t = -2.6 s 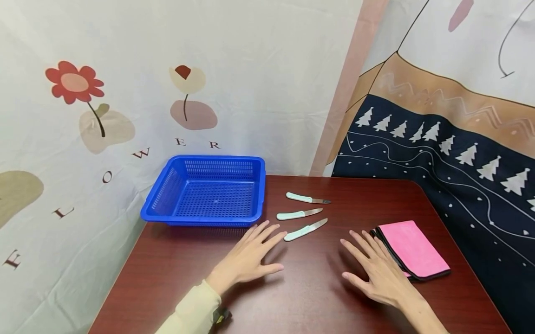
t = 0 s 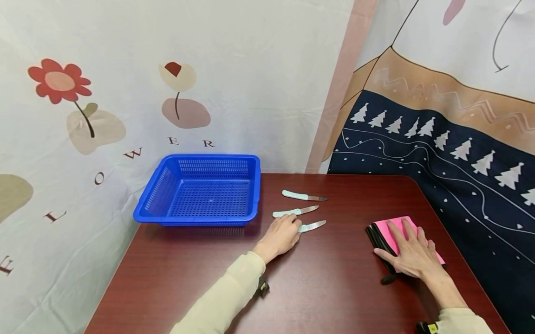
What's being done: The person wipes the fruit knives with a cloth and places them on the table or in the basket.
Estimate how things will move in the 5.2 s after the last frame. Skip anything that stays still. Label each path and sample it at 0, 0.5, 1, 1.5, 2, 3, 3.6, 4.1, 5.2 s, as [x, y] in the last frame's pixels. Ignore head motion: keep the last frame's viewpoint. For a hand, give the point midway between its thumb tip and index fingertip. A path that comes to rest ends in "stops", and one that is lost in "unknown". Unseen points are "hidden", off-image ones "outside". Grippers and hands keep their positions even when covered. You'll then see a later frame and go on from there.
fruit knife with mint handle: [304, 228] [305, 227] [303, 224] [300, 226] [290, 227] [287, 218] [290, 218] hidden [288, 220]
pink cloth with black trim: [405, 241] [404, 240] [403, 239] [400, 238] [397, 238] [355, 215] [321, 226] [307, 231] [324, 220]
left hand: [292, 232] [290, 230] [290, 228] [286, 230] [277, 231] [274, 222] stops
right hand: [376, 236] [375, 237] [379, 236] [383, 236] [386, 240] [348, 219] [312, 232] [294, 240] [312, 227]

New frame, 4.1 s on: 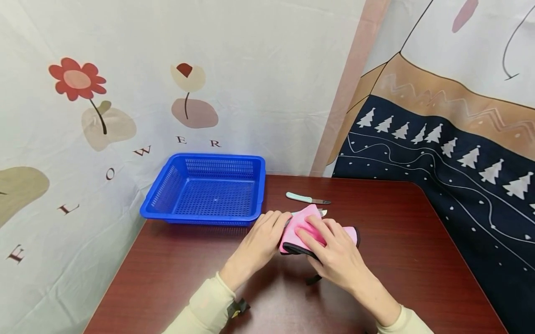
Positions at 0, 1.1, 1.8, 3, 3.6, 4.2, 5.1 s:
pink cloth with black trim: [309, 232] [327, 222] [356, 213] [308, 230] [315, 225] [328, 220] [339, 213]
right hand: [296, 241] [314, 229] [342, 217] [293, 238] [301, 233] [315, 226] [325, 219]

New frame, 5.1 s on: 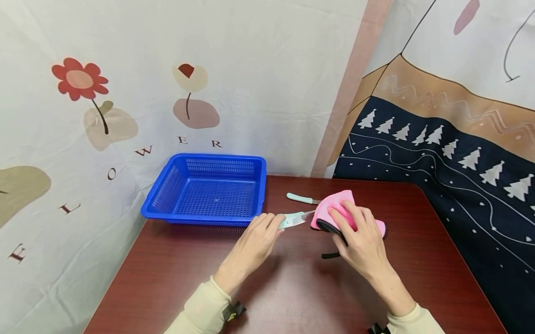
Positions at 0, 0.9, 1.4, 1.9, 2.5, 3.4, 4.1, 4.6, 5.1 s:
pink cloth with black trim: [339, 213] [307, 231] [311, 229] [323, 223] [350, 211] [331, 220] [309, 232] [317, 226] [328, 221]
right hand: [326, 220] [293, 238] [297, 236] [308, 231] [337, 217] [317, 226] [294, 236] [303, 233] [314, 227]

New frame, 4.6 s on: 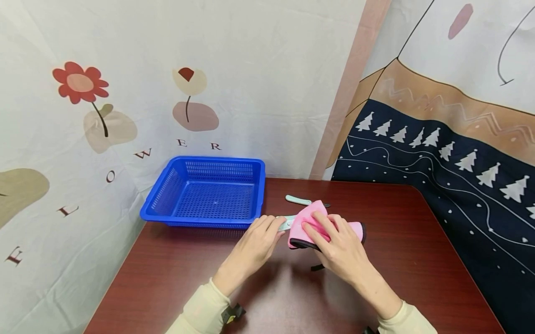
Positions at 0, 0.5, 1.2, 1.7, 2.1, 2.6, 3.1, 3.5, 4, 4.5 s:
pink cloth with black trim: [316, 227] [326, 223] [347, 210] [340, 213] [315, 227] [306, 232] [312, 229] [319, 224] [328, 218] [342, 212]
right hand: [301, 234] [312, 228] [335, 213] [327, 217] [302, 232] [291, 238] [297, 234] [305, 230] [315, 224] [330, 216]

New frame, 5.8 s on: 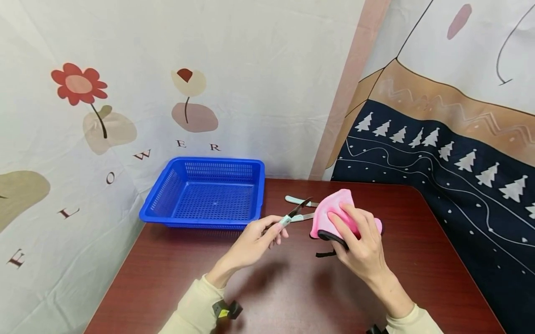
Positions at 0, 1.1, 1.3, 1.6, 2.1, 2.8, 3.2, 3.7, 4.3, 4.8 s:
fruit knife with mint handle: [286, 220] [284, 229] [284, 231] [287, 230] [291, 234] [288, 229] stops
pink cloth with black trim: [337, 217] [309, 231] [313, 228] [321, 221] [335, 215] [324, 220] [306, 235] [314, 226] [331, 216] [349, 209]
left hand: [279, 228] [279, 236] [278, 237] [278, 239] [282, 246] [280, 237] [283, 232] [280, 238] stops
right hand: [322, 226] [294, 237] [298, 235] [307, 228] [321, 222] [310, 227] [292, 240] [300, 234] [318, 222] [336, 214]

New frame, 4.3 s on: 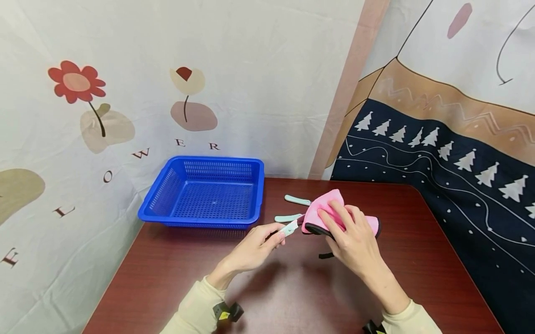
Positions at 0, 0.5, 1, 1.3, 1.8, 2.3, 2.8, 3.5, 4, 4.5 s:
pink cloth with black trim: [330, 215] [348, 209] [317, 224] [308, 231] [311, 227] [322, 219] [341, 212] [334, 214] [304, 234] [309, 228]
right hand: [317, 222] [336, 213] [304, 230] [293, 237] [296, 233] [309, 225] [328, 216] [320, 221] [291, 239] [294, 234]

